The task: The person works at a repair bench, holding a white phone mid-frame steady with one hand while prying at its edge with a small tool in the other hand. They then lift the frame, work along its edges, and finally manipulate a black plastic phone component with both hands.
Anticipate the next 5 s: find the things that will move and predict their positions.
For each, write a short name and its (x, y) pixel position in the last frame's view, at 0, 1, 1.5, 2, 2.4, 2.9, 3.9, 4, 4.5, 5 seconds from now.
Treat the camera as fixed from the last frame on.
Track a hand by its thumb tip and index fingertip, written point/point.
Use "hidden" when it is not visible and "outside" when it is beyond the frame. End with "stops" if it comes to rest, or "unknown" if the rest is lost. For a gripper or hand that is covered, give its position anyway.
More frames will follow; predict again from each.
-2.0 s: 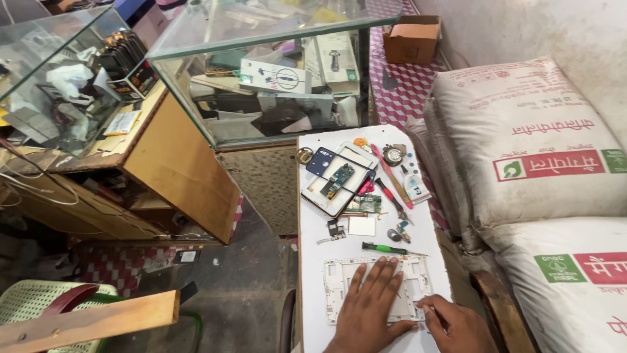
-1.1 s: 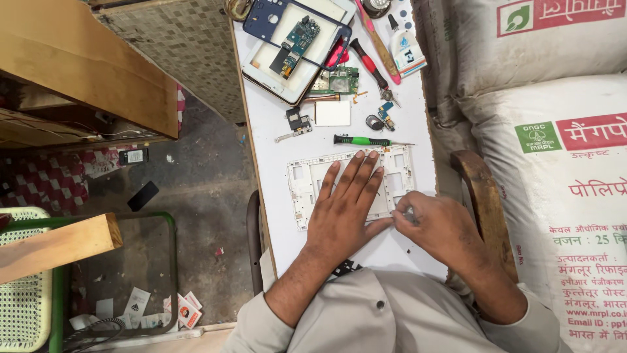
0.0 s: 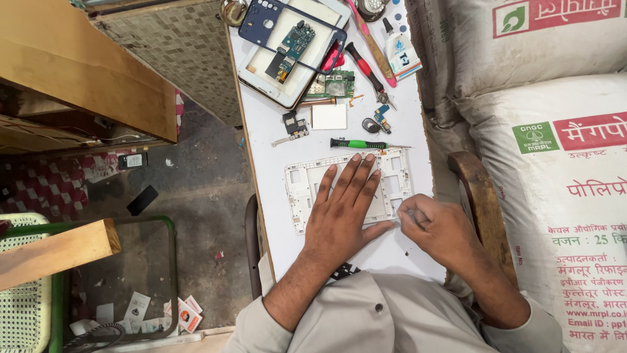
right hand: (402, 219)/(404, 212) (396, 222)/(401, 214) (407, 224)/(408, 217) (483, 170)/(488, 168) (513, 161)/(523, 148) (475, 179)/(484, 143) (399, 220)/(402, 211) stops

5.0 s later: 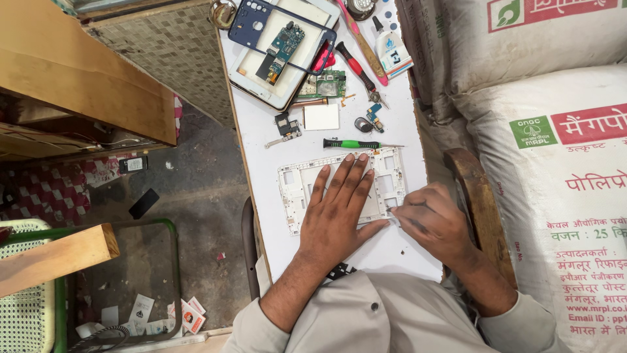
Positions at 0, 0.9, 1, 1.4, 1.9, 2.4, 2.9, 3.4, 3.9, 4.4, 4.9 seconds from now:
small metal pry blade: (406, 219) (405, 214) (406, 210) (403, 216) (407, 215) (407, 215) (408, 215) (409, 213) (408, 210) (409, 204) (422, 199)
right hand: (395, 217)/(397, 211) (406, 214)/(400, 210) (404, 217)/(398, 211) (395, 217)/(396, 211) (397, 212)/(396, 204) (395, 212)/(395, 206) (395, 213)/(396, 206) (396, 210)/(396, 201) (396, 207)/(396, 200) (399, 201)/(399, 193) (421, 203)/(423, 194)

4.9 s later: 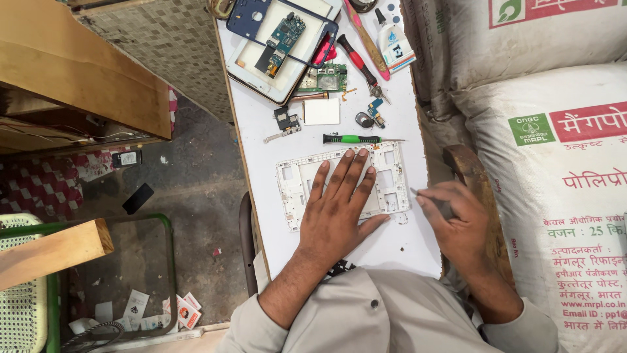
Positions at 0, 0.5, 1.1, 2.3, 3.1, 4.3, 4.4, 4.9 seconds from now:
small metal pry blade: (421, 195) (401, 194) (400, 193) (398, 199) (395, 194) stops
right hand: (420, 200)/(422, 191) (413, 194)/(399, 187) (412, 191)/(399, 189) (420, 203)/(399, 196) (417, 197)/(397, 193) stops

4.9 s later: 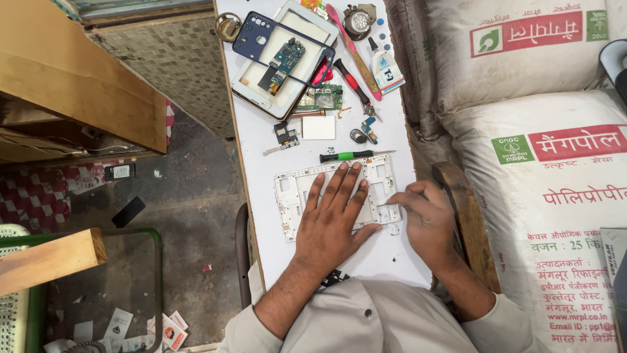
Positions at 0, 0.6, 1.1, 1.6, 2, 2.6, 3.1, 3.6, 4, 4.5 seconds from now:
small metal pry blade: (390, 204) (389, 207) (389, 205) (388, 207) (388, 207) (388, 205) (387, 211) (389, 211) (388, 206) (394, 216)

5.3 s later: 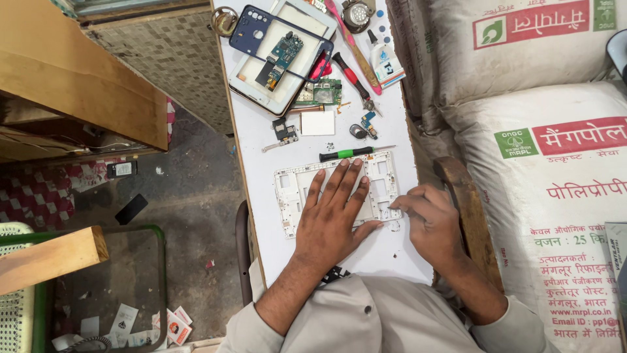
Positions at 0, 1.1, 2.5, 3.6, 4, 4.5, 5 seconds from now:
small metal pry blade: (396, 208) (395, 213) (406, 209) (410, 210) (407, 198) (473, 191) (499, 161)
right hand: (409, 206)/(394, 201) (409, 211)/(395, 207) (403, 207)/(398, 201) (399, 218)/(398, 211) (404, 213)/(402, 211) (459, 178)/(457, 174) (491, 170)/(483, 156)

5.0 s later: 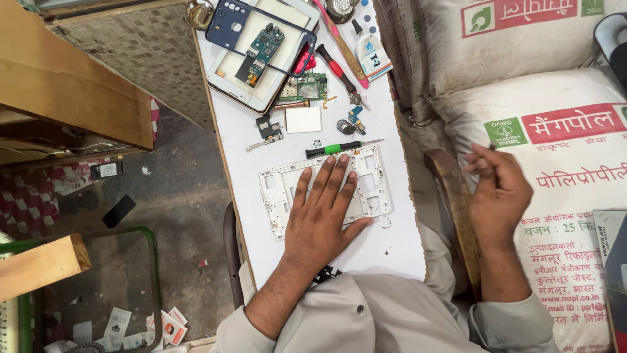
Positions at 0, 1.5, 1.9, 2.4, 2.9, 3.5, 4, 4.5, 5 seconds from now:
small metal pry blade: (490, 152) (394, 209) (402, 208) (402, 210) (400, 203) stops
right hand: (482, 161)/(474, 148) (397, 213)/(386, 206) (393, 212)/(392, 203) (390, 211)/(389, 204) (394, 205)/(392, 198) (392, 205)/(393, 196) (391, 201)/(393, 193) (392, 206)/(394, 195) (394, 201)/(396, 193)

